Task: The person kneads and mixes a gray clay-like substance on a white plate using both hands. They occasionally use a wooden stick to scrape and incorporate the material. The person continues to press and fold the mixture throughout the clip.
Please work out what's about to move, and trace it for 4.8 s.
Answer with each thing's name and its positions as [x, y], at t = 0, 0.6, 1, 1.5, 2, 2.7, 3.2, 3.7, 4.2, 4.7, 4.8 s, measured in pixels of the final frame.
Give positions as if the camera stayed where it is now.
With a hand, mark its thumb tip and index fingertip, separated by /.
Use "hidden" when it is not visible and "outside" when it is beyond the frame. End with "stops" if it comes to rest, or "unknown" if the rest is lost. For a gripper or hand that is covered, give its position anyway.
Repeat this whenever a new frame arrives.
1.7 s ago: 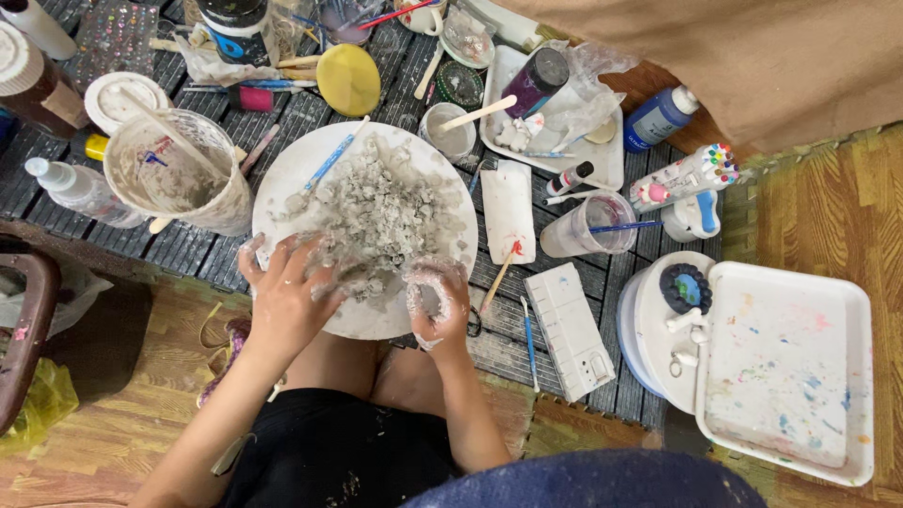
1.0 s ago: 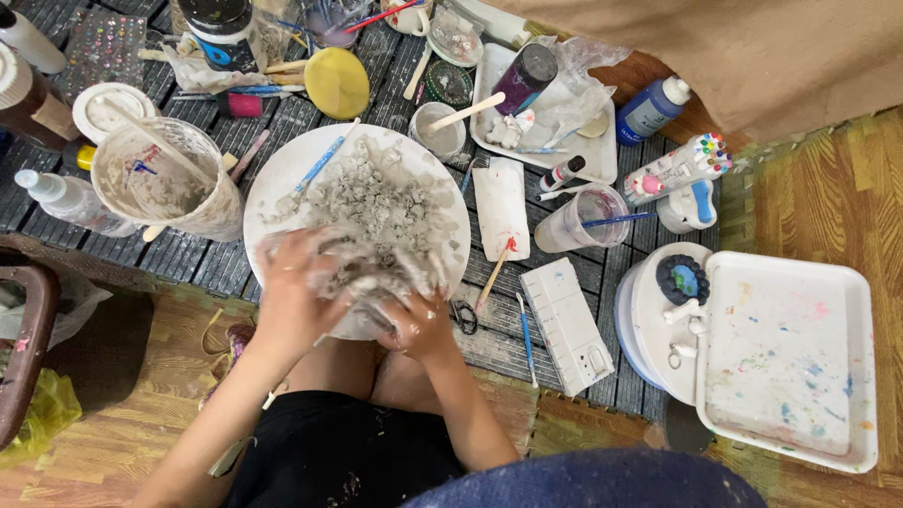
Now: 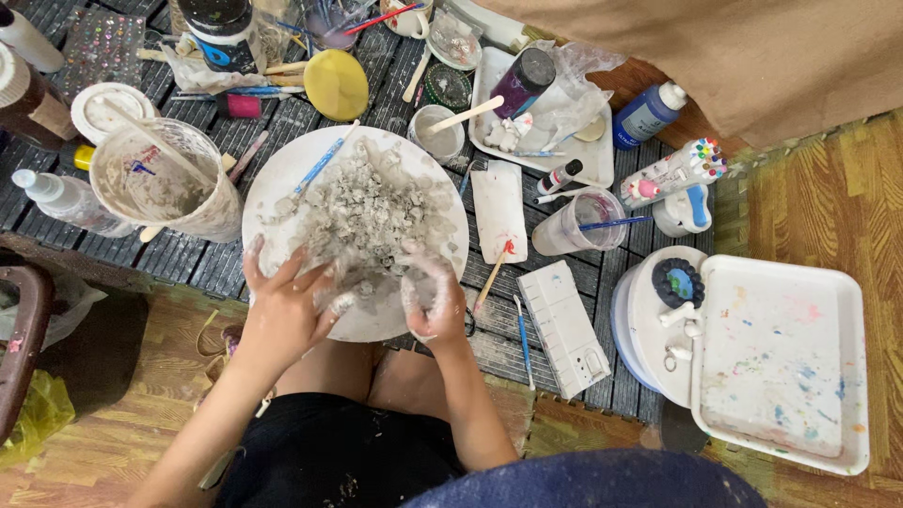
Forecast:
wooden craft stick: [151, 231] [151, 231] [151, 231] [151, 231] [151, 231] [151, 231] [151, 231] [151, 231] [151, 231] [172, 240] [162, 245]
left hand: [338, 305]/[337, 274] [333, 313]/[327, 295] [327, 308]/[324, 278] [335, 307]/[321, 275] [322, 295]/[303, 249] [305, 304]/[297, 275] [307, 310]/[294, 266] [276, 316]/[270, 283] [149, 321]/[125, 293] [174, 252]/[155, 237] [169, 265]/[140, 236]
right hand: [408, 278]/[416, 259] [415, 263]/[433, 235] [401, 259]/[404, 245] [391, 265]/[420, 217] [428, 269]/[447, 234] [542, 329]/[549, 317] [533, 338]/[543, 327] [504, 329]/[507, 319] [450, 323]/[451, 312] [461, 321]/[462, 309] [462, 323]/[464, 311]

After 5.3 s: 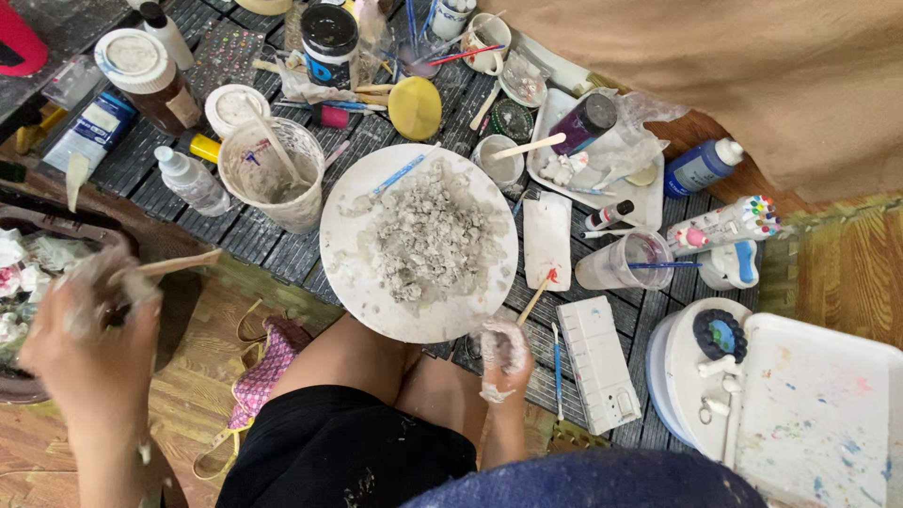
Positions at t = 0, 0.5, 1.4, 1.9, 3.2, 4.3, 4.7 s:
gray clay mixture: [430, 236] [430, 236] [410, 226] stops
wooden craft stick: [169, 265] [442, 289] [458, 222] [450, 264] [460, 284] [445, 277] [472, 248]
left hand: [125, 279]/[116, 273] [417, 358]/[432, 343] [387, 279]/[371, 229] [388, 283]/[371, 235] [395, 291]/[374, 242] [397, 297]/[378, 241] [414, 300]/[386, 249]
right hand: [483, 335]/[485, 326] [444, 326]/[449, 306] [465, 199]/[456, 202] [439, 259]/[437, 256] [453, 285]/[454, 264] [459, 269]/[459, 244] [479, 223]/[478, 219]

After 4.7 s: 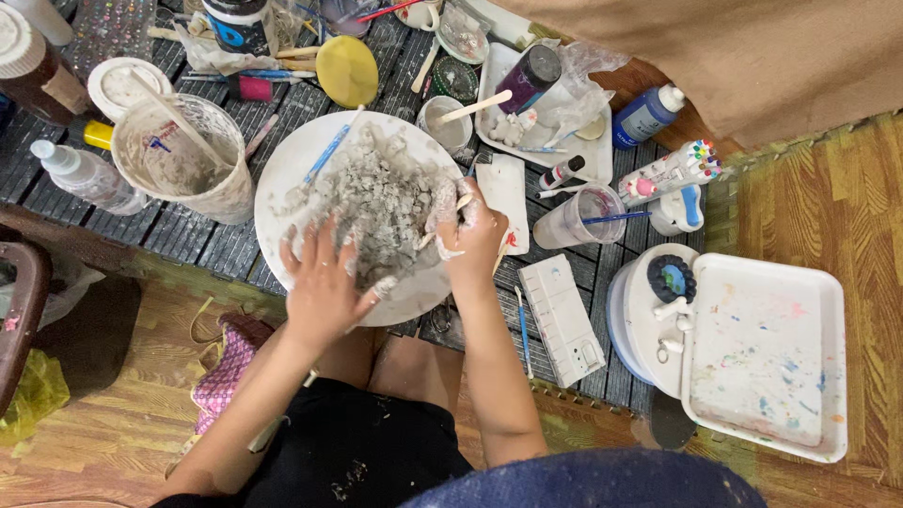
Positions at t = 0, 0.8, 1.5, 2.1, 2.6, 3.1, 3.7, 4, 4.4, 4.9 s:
wooden craft stick: [444, 222] [433, 206] [449, 224] [459, 229] [450, 233] [486, 260] [471, 212] [440, 184] [457, 192] [432, 200]
left hand: [388, 281]/[351, 231] [391, 292]/[353, 240] [391, 293]/[354, 243] [391, 285]/[349, 241] [390, 292]/[347, 240] [390, 290]/[345, 243] [377, 300]/[339, 238] [370, 307]/[335, 234] [363, 291]/[326, 228] [370, 288]/[333, 229]
right hand: [448, 194]/[447, 190] [417, 198]/[423, 179] [448, 204]/[440, 206] [465, 208]/[455, 218] [439, 229]/[435, 230] [521, 246]/[500, 251] [491, 190]/[474, 200] [432, 170]/[426, 176] [476, 169]/[468, 186] [453, 171]/[437, 191]

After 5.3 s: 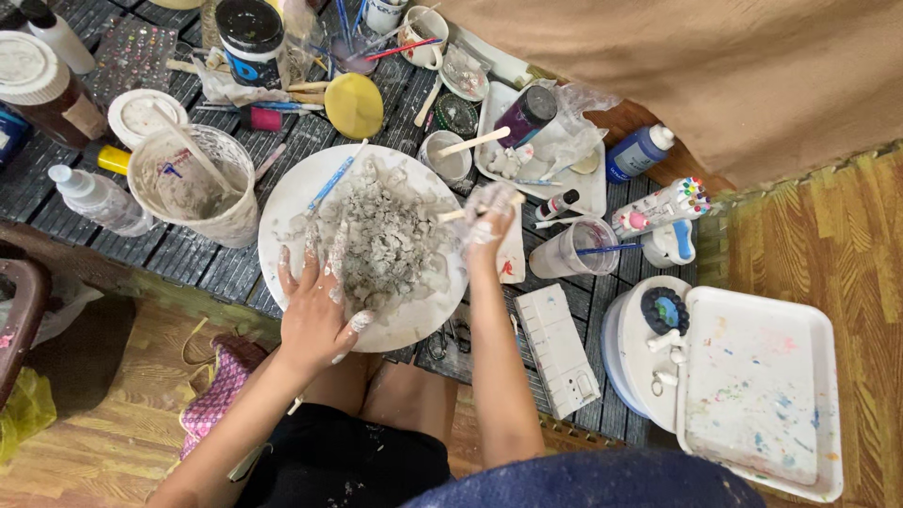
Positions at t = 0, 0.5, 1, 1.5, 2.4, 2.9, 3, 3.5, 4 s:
gray clay mixture: [381, 237] [380, 237] [371, 232] [381, 238] [365, 226] [371, 236] stops
wooden craft stick: [477, 209] [453, 216] [376, 270] [503, 262] [325, 284] [503, 240] [492, 233] [389, 268] [448, 238]
left hand: [374, 310]/[341, 250] [372, 309]/[339, 249] [357, 316]/[344, 255] [368, 313]/[343, 254] [228, 314]/[257, 222] [306, 298]/[294, 236] [308, 300]/[296, 237] [319, 302]/[300, 238] [314, 285]/[290, 238]
right hand: [510, 185]/[487, 197] [449, 208]/[432, 221] [370, 269]/[378, 243] [534, 245]/[514, 257] [315, 292]/[318, 277] [526, 226]/[509, 240] [508, 218]/[490, 233] [376, 249]/[376, 254] [433, 235]/[431, 233]

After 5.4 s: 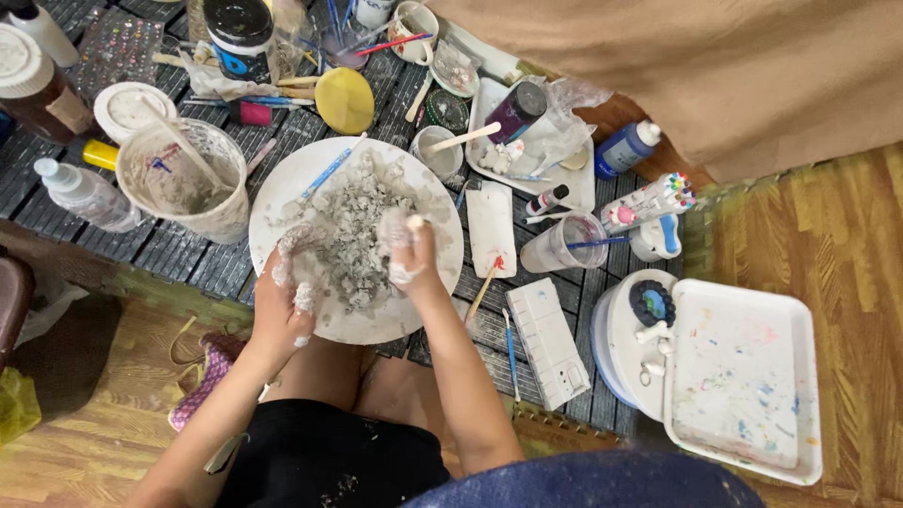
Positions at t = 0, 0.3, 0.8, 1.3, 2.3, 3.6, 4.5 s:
wooden craft stick: [411, 226] [419, 227] [412, 254] [440, 247] [395, 221] [391, 173] [441, 204]
left hand: [315, 278]/[300, 229] [321, 277]/[309, 234] [320, 280]/[305, 238] [315, 284]/[303, 234] [305, 277]/[289, 213] [307, 285]/[290, 227] [257, 295]/[261, 230]
right hand: [397, 215]/[388, 241] [410, 218]/[400, 237] [400, 243]/[392, 261] [464, 223]/[448, 223] [391, 230]/[386, 234] [400, 148]/[395, 191] [501, 174]/[475, 200]

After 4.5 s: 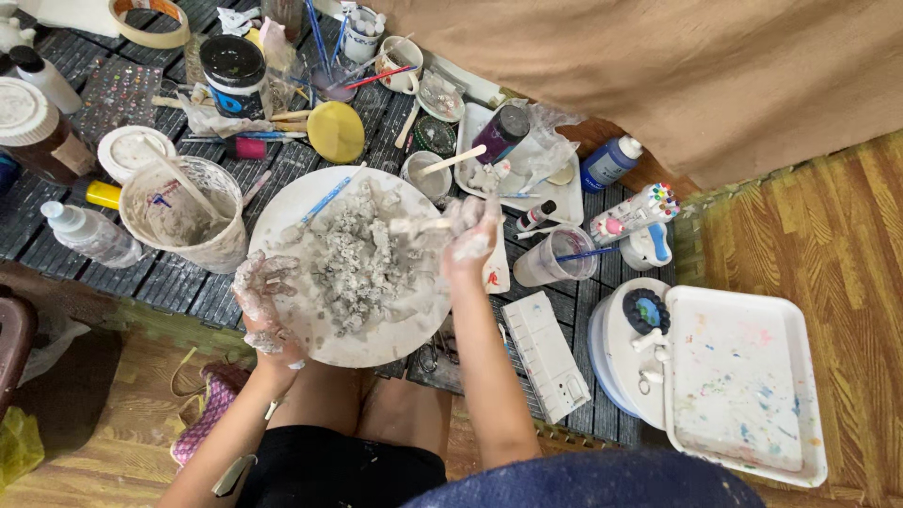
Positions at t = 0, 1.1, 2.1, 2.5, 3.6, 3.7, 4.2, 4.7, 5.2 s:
gray clay mixture: [361, 262] [357, 263] [351, 249] [356, 259] [346, 244] [347, 242] [358, 264] stops
wooden craft stick: [435, 224] [413, 264] [326, 328] [426, 259] [294, 309] [327, 307] [467, 301] [452, 294] [392, 291]
left hand: [258, 320]/[260, 256] [296, 298]/[279, 265] [249, 351]/[268, 274] [273, 312]/[272, 273] [274, 323]/[278, 284] [263, 329]/[274, 286] [301, 288]/[303, 259] [356, 360]/[338, 311] [355, 322]/[322, 282]
right hand: [491, 193]/[468, 219] [470, 262]/[443, 260] [318, 317]/[319, 310] [457, 247]/[441, 249] [289, 308]/[305, 308] [324, 304]/[333, 304] [521, 279]/[495, 306] [514, 276]/[483, 300] [391, 288]/[384, 295]

